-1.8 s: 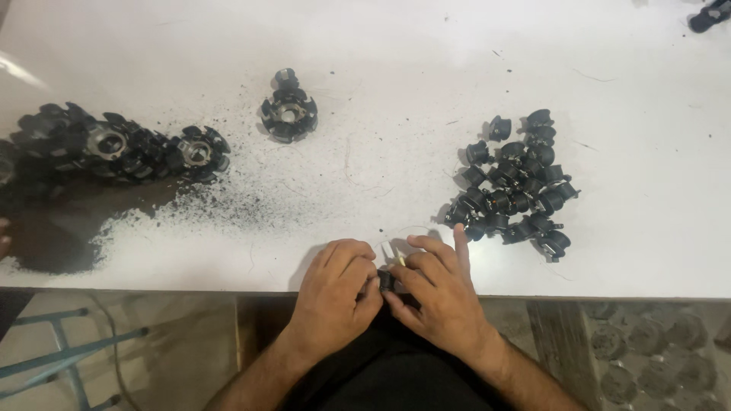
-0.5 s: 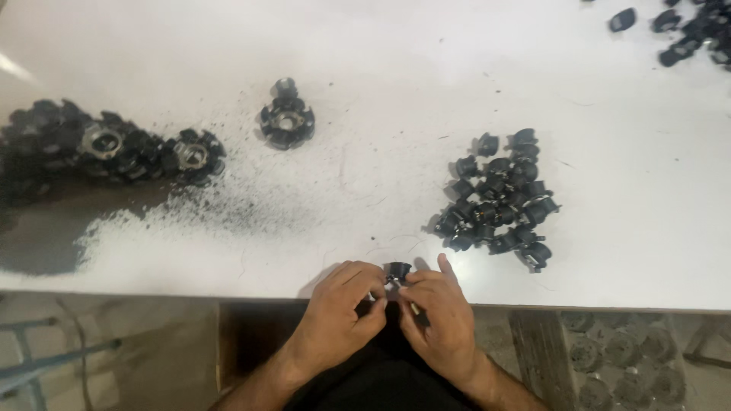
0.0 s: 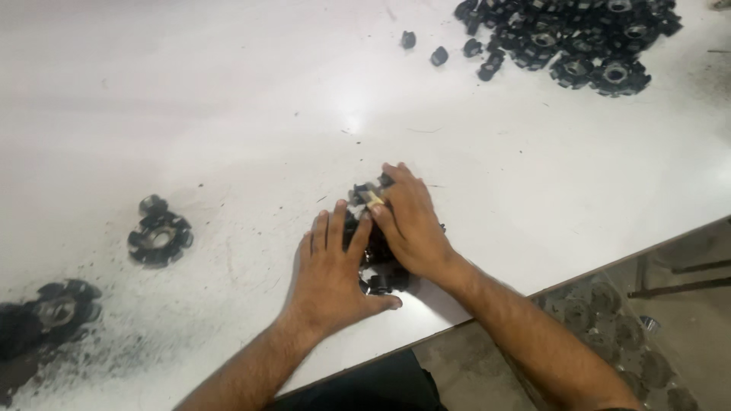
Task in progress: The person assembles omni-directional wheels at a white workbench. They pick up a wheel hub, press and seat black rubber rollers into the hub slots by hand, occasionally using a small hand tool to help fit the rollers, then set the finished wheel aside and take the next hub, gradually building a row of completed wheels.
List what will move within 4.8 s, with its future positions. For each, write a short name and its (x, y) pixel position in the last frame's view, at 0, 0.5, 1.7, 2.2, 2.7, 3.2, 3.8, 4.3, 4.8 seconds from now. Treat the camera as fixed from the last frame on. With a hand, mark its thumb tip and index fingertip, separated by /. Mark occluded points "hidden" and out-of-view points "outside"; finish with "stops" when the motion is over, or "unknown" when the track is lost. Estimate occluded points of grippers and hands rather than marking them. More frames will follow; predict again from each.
small cream-handled blade tool: (373, 200) (449, 170) (531, 223) (330, 163) (275, 383) (405, 250) (316, 305) (314, 315) (319, 351)
bunch of small black rollers: (379, 240) (435, 205) (589, 158) (589, 158) (589, 158) (589, 158) (589, 158) hidden hidden
small black roller: (152, 207) (152, 207) (152, 207) (152, 207) (148, 196) (289, 276) (309, 327) (307, 335) (305, 340)
left hand: (395, 305)/(365, 213) (456, 255)/(450, 172) (409, 234)/(407, 196) outside/(218, 401) (158, 197)/(116, 193) (283, 293)/(290, 269) (276, 309)/(278, 288) (287, 362)/(288, 335) (294, 366)/(285, 354)
right hand: (379, 208)/(383, 196) (458, 174)/(455, 175) (535, 226)/(541, 223) (322, 156)/(331, 169) (252, 387)/(265, 381) (402, 255)/(400, 254) (311, 345)/(315, 318) (307, 355)/(309, 328) (322, 366)/(315, 352)

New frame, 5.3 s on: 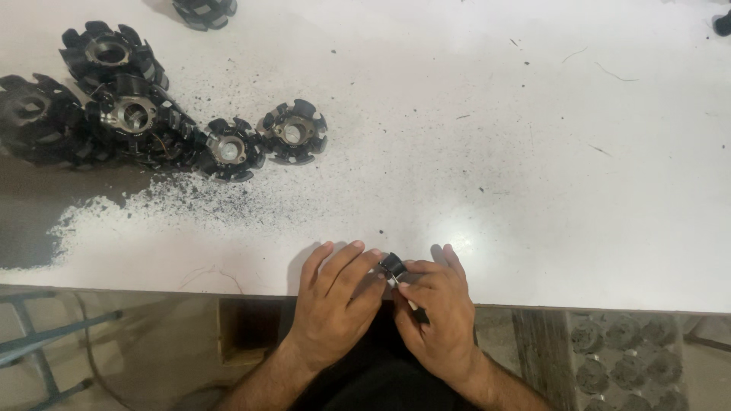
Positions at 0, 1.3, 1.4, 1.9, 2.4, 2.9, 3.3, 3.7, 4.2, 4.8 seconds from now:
small cream-handled blade tool: (403, 287) (416, 280) (422, 250) (413, 250) (414, 254) (404, 292) (419, 282) (442, 235) outside (402, 271)
small black roller: (392, 266) (390, 261) (389, 262) (389, 270) (389, 274) (400, 276) (409, 268) hidden hidden hidden
black wheel hub with metal centre: (292, 132) (292, 132) (292, 132) (292, 132) (292, 132) (292, 132) (292, 132) (292, 132) (292, 132) (315, 139)
left hand: (384, 285)/(382, 281) (375, 284)/(372, 270) (375, 283)/(368, 257) (371, 284)/(370, 272) (374, 280)/(371, 271) (384, 290)/(377, 285) (387, 289)/(386, 277) (308, 254)/(303, 236) (118, 331)/(83, 314) (354, 163)/(315, 93)
right hand: (399, 294)/(404, 288) (412, 288)/(408, 285) (411, 282)/(412, 264) (392, 289)/(405, 261) (395, 294)/(402, 267) (403, 302)/(410, 296) (419, 291)/(421, 285) (441, 256)/(433, 240) outside (400, 273)/(392, 260)

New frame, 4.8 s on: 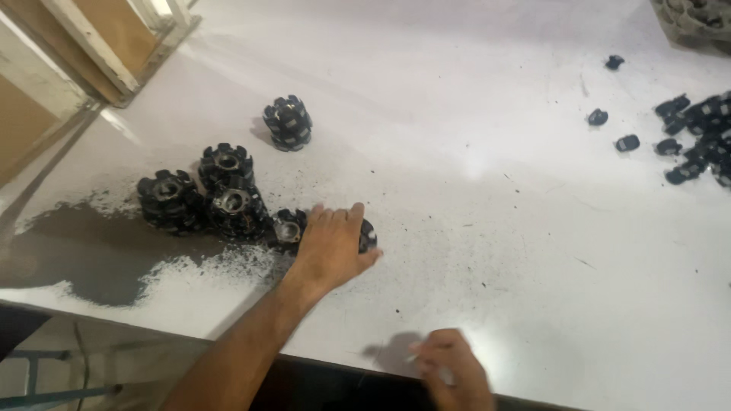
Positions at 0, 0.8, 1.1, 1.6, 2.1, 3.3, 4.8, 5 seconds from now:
small cream-handled blade tool: (416, 355) (416, 351) (416, 352) (411, 350) (411, 350) (420, 340) (412, 361) (409, 358)
black wheel hub with metal centre: (355, 235) (392, 340) (390, 336) (387, 336) (388, 337) (392, 339) (398, 345) (396, 345)
left hand: (382, 256)/(359, 203) (389, 342)/(387, 331) (391, 344)/(386, 332) (392, 344)/(392, 331) (387, 341)/(383, 337) (391, 332)/(393, 312) (381, 350)/(382, 339) (381, 351)/(381, 339)
right hand: (413, 357)/(407, 342) (409, 354)/(420, 345) (407, 351)/(415, 341) (405, 350)/(409, 338) (402, 351)/(410, 338) (413, 338)/(420, 329) (404, 363)/(411, 354) (401, 360)/(408, 353)

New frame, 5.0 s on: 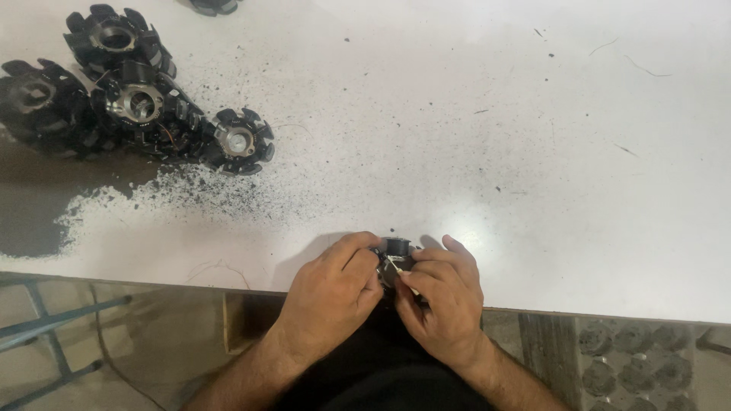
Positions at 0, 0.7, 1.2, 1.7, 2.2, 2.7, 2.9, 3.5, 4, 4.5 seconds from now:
small cream-handled blade tool: (407, 279) (572, 221) (601, 222) (448, 284) (431, 282) (429, 282) (432, 280) (441, 282) (432, 263) (421, 275)
black wheel hub with metal centre: (391, 268) (552, 226) (584, 225) (625, 235) stops
black wheel hub with metal centre: (239, 140) (250, 151) (349, 251) (396, 258) (402, 270) (401, 266) (402, 266) (399, 266) (405, 273) (407, 273)
left hand: (373, 273)/(372, 261) (310, 172)/(268, 89) (398, 264)/(366, 196) (407, 272)/(399, 252) (399, 273)/(395, 257) (405, 266)/(397, 263) (401, 265)/(395, 262) (397, 263)/(388, 237) (400, 277)/(404, 262) (389, 264)/(388, 250)
right hand: (397, 279)/(405, 276) (562, 221)/(577, 222) (589, 222)/(605, 222) (443, 291)/(458, 282) (423, 282)/(432, 271) (419, 279)/(429, 268) (423, 281)/(434, 270) (431, 279)/(442, 272) (424, 266)/(434, 258) (415, 281)/(425, 271)

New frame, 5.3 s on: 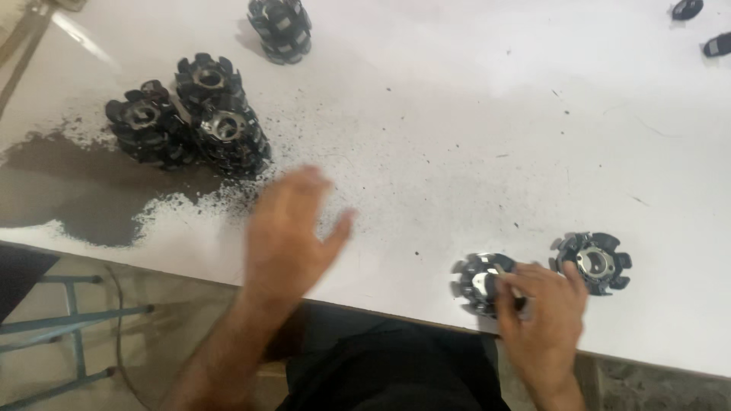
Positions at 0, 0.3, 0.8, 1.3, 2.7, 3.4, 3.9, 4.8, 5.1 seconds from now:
small cream-handled blade tool: (506, 280) (598, 258) (570, 296) (453, 304) (443, 292) (453, 284) (450, 310) (448, 289) (542, 275)
black wheel hub with metal centre: (487, 284) (572, 259) (610, 255) stops
black wheel hub with metal centre: (225, 127) (227, 132) (407, 279) (427, 285) (426, 282) (433, 292) (435, 293) (434, 289) (554, 210)
black wheel hub with metal centre: hidden (239, 147) (304, 218) stops
black wheel hub with metal centre: hidden (246, 161) (305, 228) stops
left hand: (355, 213)/(331, 183) (272, 132)/(217, 106) (424, 310)/(416, 227) (428, 295)/(424, 274) (424, 286)/(422, 278) (424, 300)/(427, 284) (419, 287)/(420, 271) (413, 299)/(410, 287) (333, 237)/(295, 164)
right hand: (498, 282)/(510, 276) (588, 256)/(604, 266) (564, 303)/(586, 301) (445, 307)/(457, 295) (442, 302)/(449, 292) (449, 295)/(459, 284) (439, 309)/(451, 299) (446, 292)/(453, 286) (538, 278)/(551, 273)

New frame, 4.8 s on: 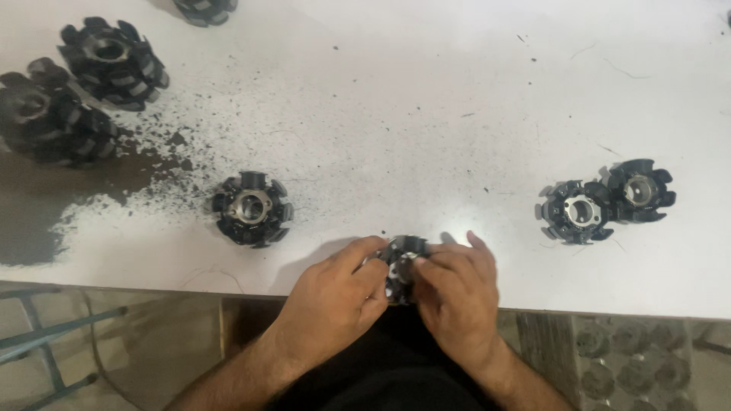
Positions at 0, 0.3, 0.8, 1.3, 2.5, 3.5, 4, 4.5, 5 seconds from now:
small cream-handled blade tool: (418, 264) (514, 239) (445, 293) (418, 298) (407, 282) (424, 283) (407, 284) stops
black wheel hub with metal centre: (401, 269) (523, 170) stops
black wheel hub with metal centre: (250, 207) (254, 203) (386, 277) (388, 276) (388, 276) (394, 284) stops
left hand: (382, 280)/(377, 268) (288, 223)/(229, 144) (397, 320)/(406, 234) (385, 284)/(382, 269) (390, 280)/(384, 272) (390, 280)/(389, 269) (376, 274)/(373, 262) (373, 283)/(369, 271) (372, 286)/(368, 276)
right hand: (417, 267)/(423, 261) (510, 243)/(523, 237) (443, 298)/(457, 290) (410, 299)/(416, 288) (408, 290)/(413, 287) (417, 287)/(426, 277) (404, 290)/(410, 282) (402, 298)/(410, 290) (403, 294)/(412, 289)

